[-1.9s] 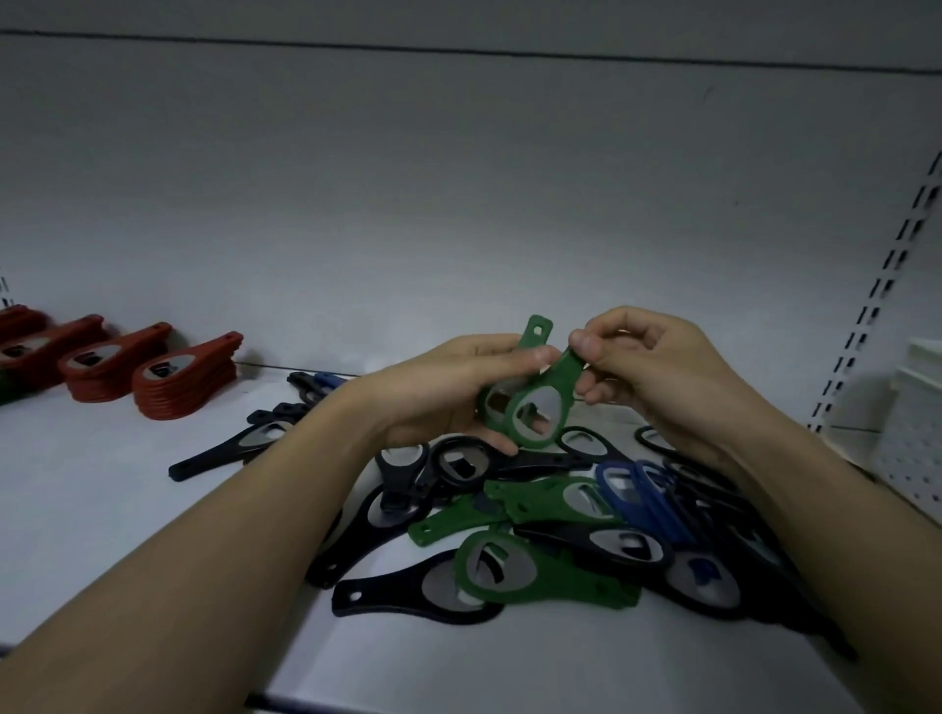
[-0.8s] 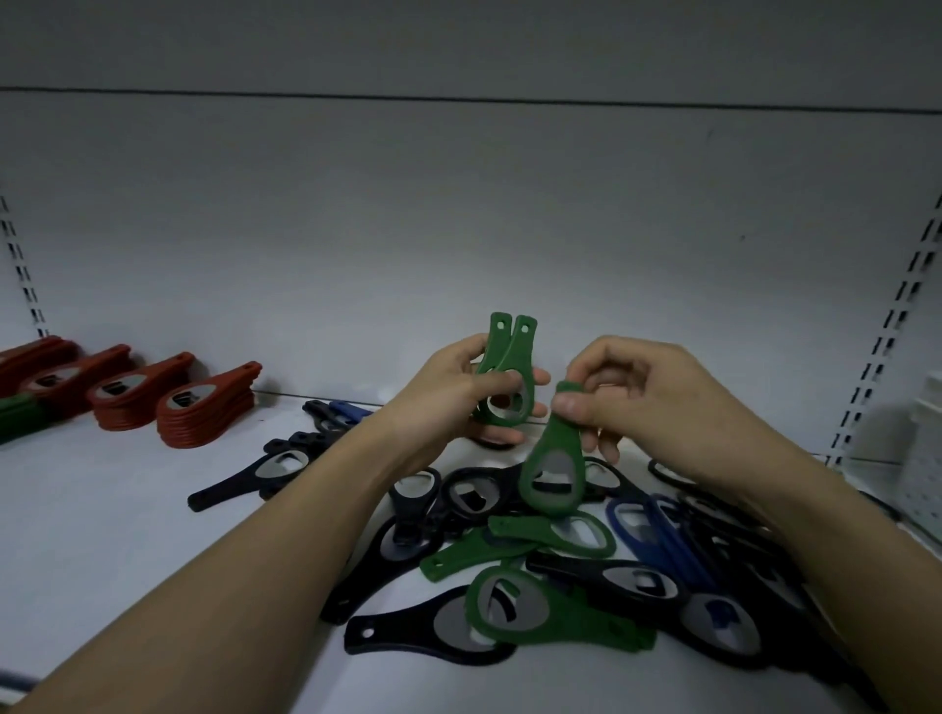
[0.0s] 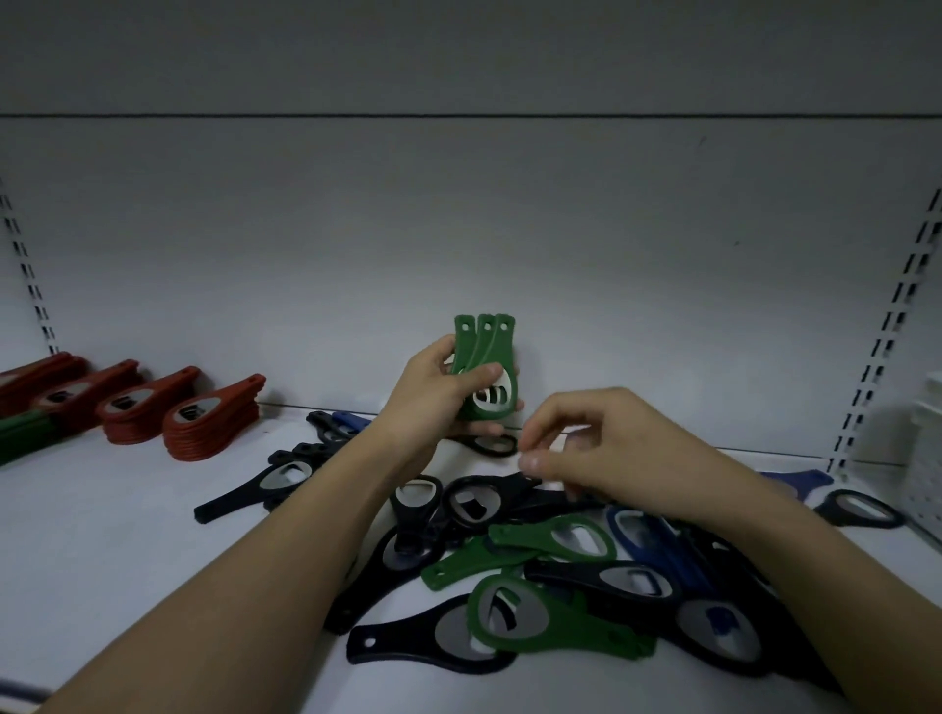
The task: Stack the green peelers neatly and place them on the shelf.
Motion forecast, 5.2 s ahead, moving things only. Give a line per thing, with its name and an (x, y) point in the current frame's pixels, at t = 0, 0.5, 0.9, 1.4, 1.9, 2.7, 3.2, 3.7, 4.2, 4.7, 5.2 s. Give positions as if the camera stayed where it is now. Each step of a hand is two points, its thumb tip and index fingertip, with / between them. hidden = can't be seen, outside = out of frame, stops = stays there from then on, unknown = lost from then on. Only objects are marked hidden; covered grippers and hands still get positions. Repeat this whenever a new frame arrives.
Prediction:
stack of green peelers: (484, 368) (477, 376) (506, 388) (522, 417) (475, 395) (463, 369) (517, 404) (491, 394) (480, 386) (512, 434) (478, 378)
green peeler: (556, 537) (551, 534) (551, 431) (534, 430) hidden hidden hidden hidden hidden hidden hidden
green peeler: (475, 558) (475, 558) (475, 558) (475, 558) (477, 556) (493, 487) (533, 400) hidden hidden hidden hidden
green peeler: (548, 620) (548, 620) (548, 620) (548, 620) (548, 620) (548, 620) (548, 620) (548, 620) (527, 615) (544, 427) hidden
left hand: (501, 368)/(503, 351) (490, 370)/(497, 355) (520, 391)/(531, 370) (532, 426)/(541, 397) (482, 412)/(478, 388) (474, 370)/(475, 338) (546, 406)/(550, 384) (527, 418)/(529, 391) (503, 350)/(515, 382) (534, 368)/(563, 424) (511, 411)/(515, 377)
right hand: (518, 461)/(521, 455) (504, 522)/(506, 505) (571, 384)/(570, 380) (552, 413)/(567, 382) (499, 561)/(501, 534) (508, 460)/(510, 469) (547, 403)/(556, 395) (577, 559)/(567, 517) (529, 646)/(519, 586) (560, 425)/(568, 418) (525, 494)/(547, 476)

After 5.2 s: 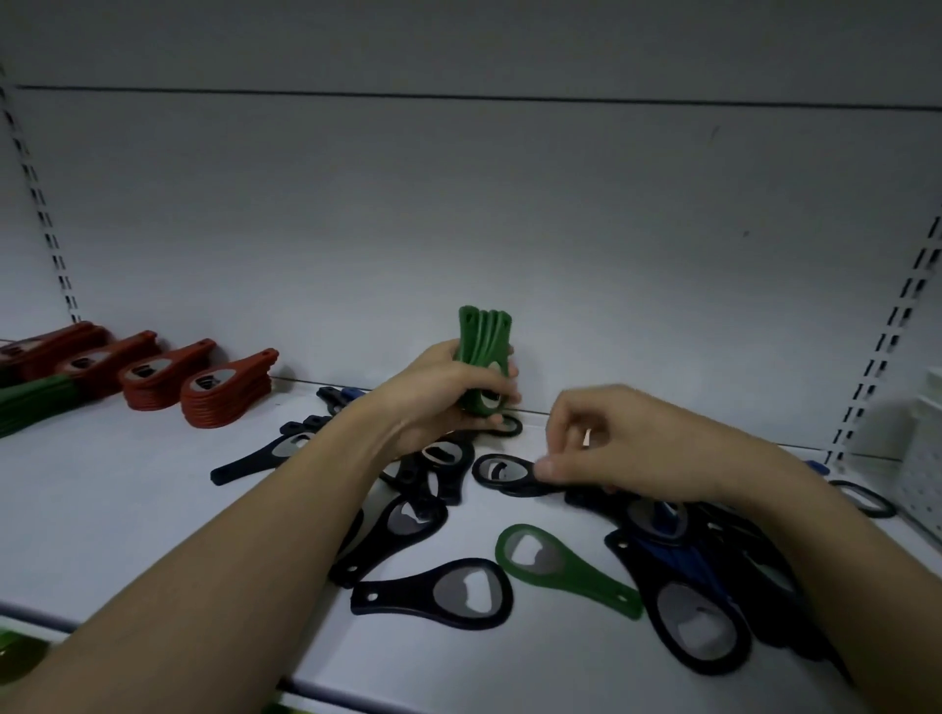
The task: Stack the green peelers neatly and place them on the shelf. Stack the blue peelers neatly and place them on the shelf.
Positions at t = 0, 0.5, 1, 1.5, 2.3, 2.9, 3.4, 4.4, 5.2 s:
stack of green peelers: (484, 358) (480, 357) (532, 392) (556, 372) (627, 357) (309, 379) (25, 428) (74, 420) (74, 420)
green peeler: (562, 568) (537, 520) (559, 399) hidden hidden hidden hidden hidden hidden
left hand: (516, 391)/(521, 359) (494, 346)/(508, 353) (558, 408)/(574, 399) (562, 392)/(576, 382) (629, 396)/(632, 374) (330, 422)/(333, 393) (64, 456)/(16, 444) (302, 384)/(322, 373) (414, 367)/(408, 359)
right hand: (525, 468)/(547, 452) (522, 500)/(526, 518) (550, 385)/(570, 347) (566, 352)/(569, 339) (624, 316)/(626, 289) (394, 332)/(402, 327) (48, 487)/(116, 441) (397, 397)/(401, 382) (629, 357)/(609, 350)

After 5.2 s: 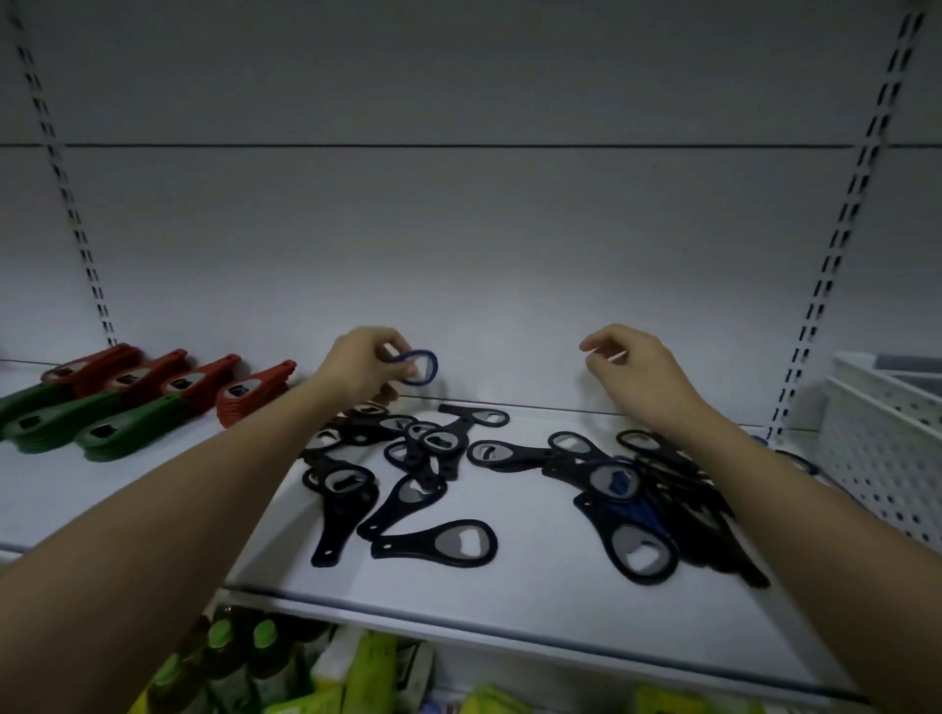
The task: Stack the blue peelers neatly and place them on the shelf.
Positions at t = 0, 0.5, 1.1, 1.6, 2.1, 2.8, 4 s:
stack of blue peelers: (409, 367) (585, 350) (571, 406) (569, 400) (562, 388) (558, 389) (550, 376)
blue peeler: hidden hidden (716, 449) (687, 406) (582, 385) hidden hidden
blue peeler: hidden hidden (643, 512) (643, 512) (643, 512) (643, 512) (624, 503)
left hand: (415, 371)/(409, 364) (599, 345)/(598, 347) (591, 400)/(591, 404) (594, 390)/(595, 393) (581, 398)/(587, 380) (576, 375)/(585, 374) (559, 360)/(569, 356)
right hand: (592, 354)/(576, 349) (615, 466)/(611, 452) (728, 435)/(691, 434) (688, 400)/(670, 395) (605, 415)/(609, 398) (614, 478)/(595, 463) (615, 482)/(601, 472)

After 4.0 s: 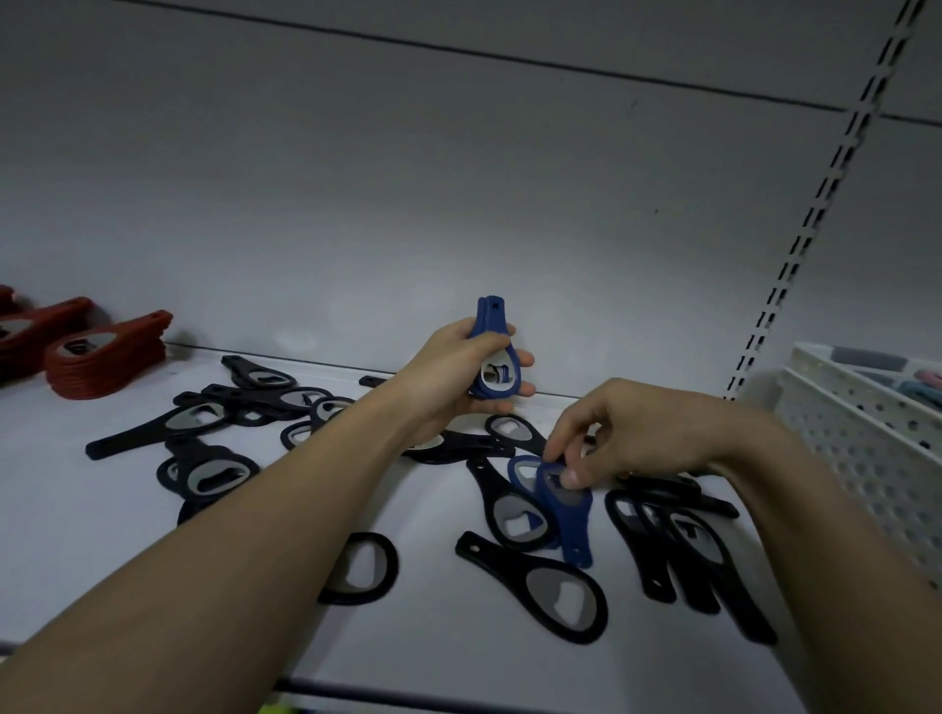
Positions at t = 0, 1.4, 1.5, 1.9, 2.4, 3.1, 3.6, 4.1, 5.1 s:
stack of blue peelers: (493, 350) (484, 346) (489, 352) (497, 357) (518, 357) (534, 338) (616, 316) (443, 341) (1, 396)
blue peeler: (536, 489) (538, 493) (538, 492) (548, 411) (555, 355) hidden hidden hidden hidden
left hand: (505, 331)/(517, 328) (511, 335)/(511, 330) (519, 359)/(516, 337) (527, 332)/(525, 353) (558, 341)/(556, 345) (545, 387)/(555, 353) (622, 349)/(619, 325) (475, 375)/(470, 349) (32, 425)/outside
right hand: (559, 478)/(545, 465) (525, 479)/(525, 459) (523, 482)/(524, 455) (569, 386)/(565, 375) (586, 345)/(570, 315) (530, 327)/(539, 300) (616, 281)/(616, 245) (467, 288)/(446, 263) (77, 461)/(110, 415)

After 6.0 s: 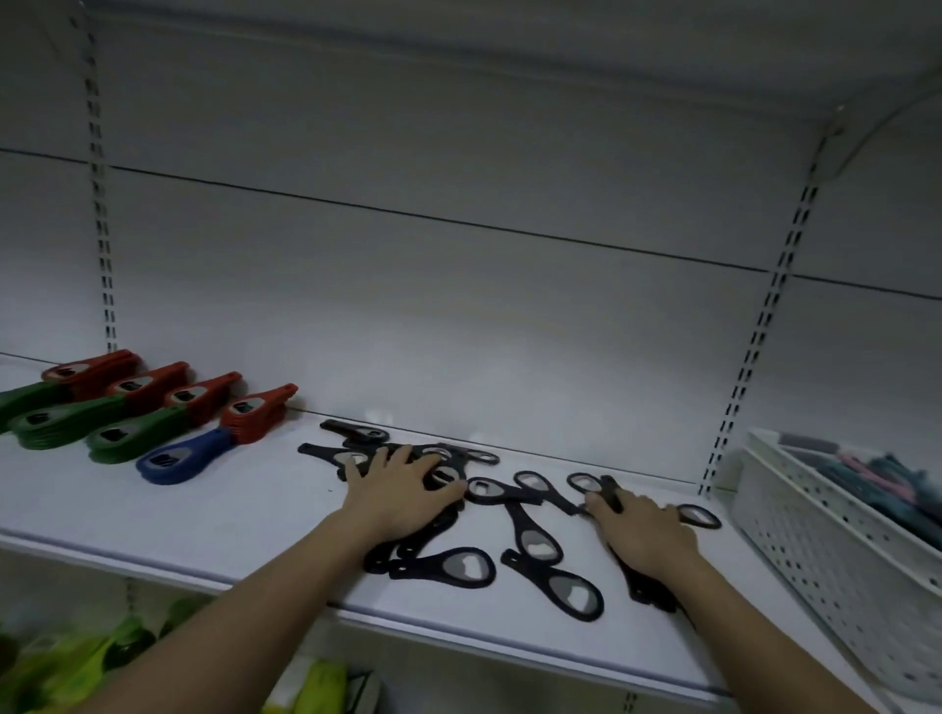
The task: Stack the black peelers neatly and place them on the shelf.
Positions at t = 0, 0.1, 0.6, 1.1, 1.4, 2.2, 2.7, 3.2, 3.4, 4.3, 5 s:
stack of black peelers: hidden hidden hidden (516, 448) (515, 412) (494, 425) (483, 416) (482, 415) (485, 415) (490, 418) (457, 403)
black peeler: hidden hidden hidden hidden (531, 479) (528, 447) hidden hidden hidden hidden hidden
black peeler: hidden hidden hidden hidden hidden (533, 483) (533, 483) (533, 483) (535, 482) (497, 421) hidden
left hand: (464, 482)/(440, 452) (479, 482)/(459, 454) (476, 418)/(485, 419) (475, 430)/(479, 417) (501, 394)/(508, 410) (502, 405)/(510, 420) (494, 411)/(492, 406) (489, 411)/(504, 408) (491, 412)/(506, 409) (505, 419)/(511, 406) (481, 403)/(480, 399)
right hand: (590, 494)/(614, 497) (566, 491)/(588, 494) (540, 447)/(533, 443) (532, 434)/(529, 446) (536, 418)/(525, 427) (552, 431)/(543, 425) (535, 471)/(539, 478) (544, 499)/(563, 496) (548, 501)/(562, 503) (531, 416)/(530, 399) (535, 480)/(533, 480)

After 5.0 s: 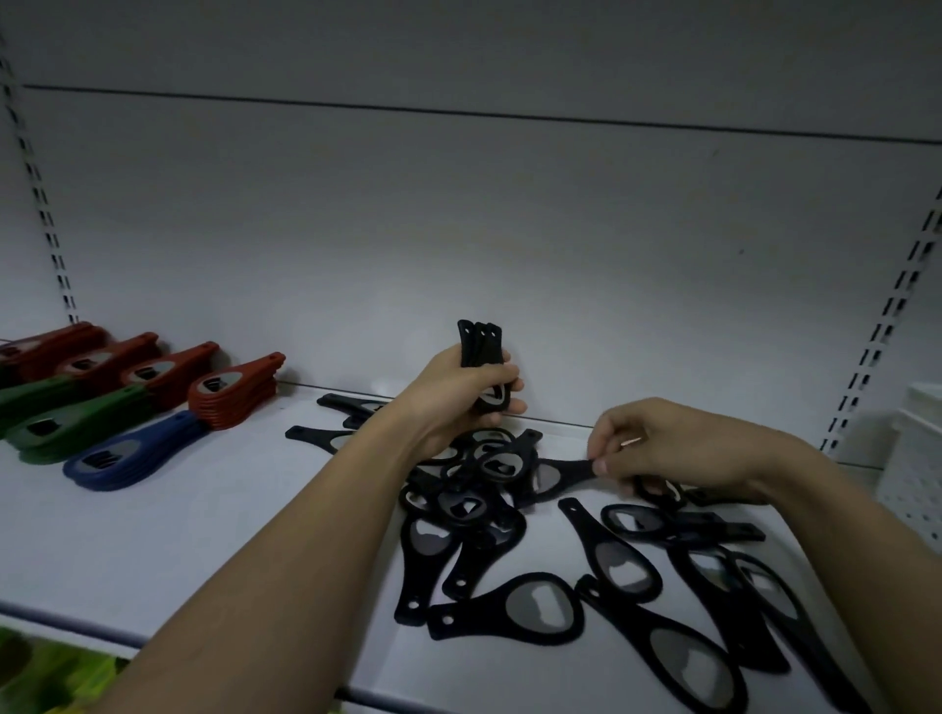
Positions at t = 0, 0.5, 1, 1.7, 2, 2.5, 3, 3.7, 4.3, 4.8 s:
stack of black peelers: (484, 367) (535, 395) (485, 368) (524, 410) (541, 419) (520, 395) (518, 399) (549, 420) (522, 383) (549, 398)
black peeler: (556, 476) (560, 412) hidden hidden hidden hidden hidden hidden hidden hidden
black peeler: (506, 461) (506, 461) (512, 464) (556, 412) (556, 421) hidden hidden hidden hidden hidden
black peeler: (644, 464) (644, 464) (644, 464) (644, 464) (644, 464) (645, 464) (610, 409) (564, 431) hidden hidden
black peeler: hidden (666, 484) (666, 484) (666, 484) (666, 484) (666, 484) (666, 484) (666, 484) (645, 454) (575, 392)
left hand: (516, 365)/(515, 359) (570, 376)/(581, 400) (508, 340)/(516, 359) (555, 362)/(570, 413) (563, 411)/(572, 424) (540, 377)/(552, 396) (546, 380)/(557, 403) (576, 427)/(582, 421) (567, 388)/(558, 387) (597, 436)/(602, 395)
right hand: (595, 467)/(593, 466) (599, 379)/(581, 365) (538, 456)/(513, 435) (590, 394)/(580, 380) (603, 382)/(595, 365) (617, 471)/(658, 464) (600, 389)/(596, 400) (596, 380)/(600, 390) (615, 433)/(629, 451) (565, 374)/(573, 366)

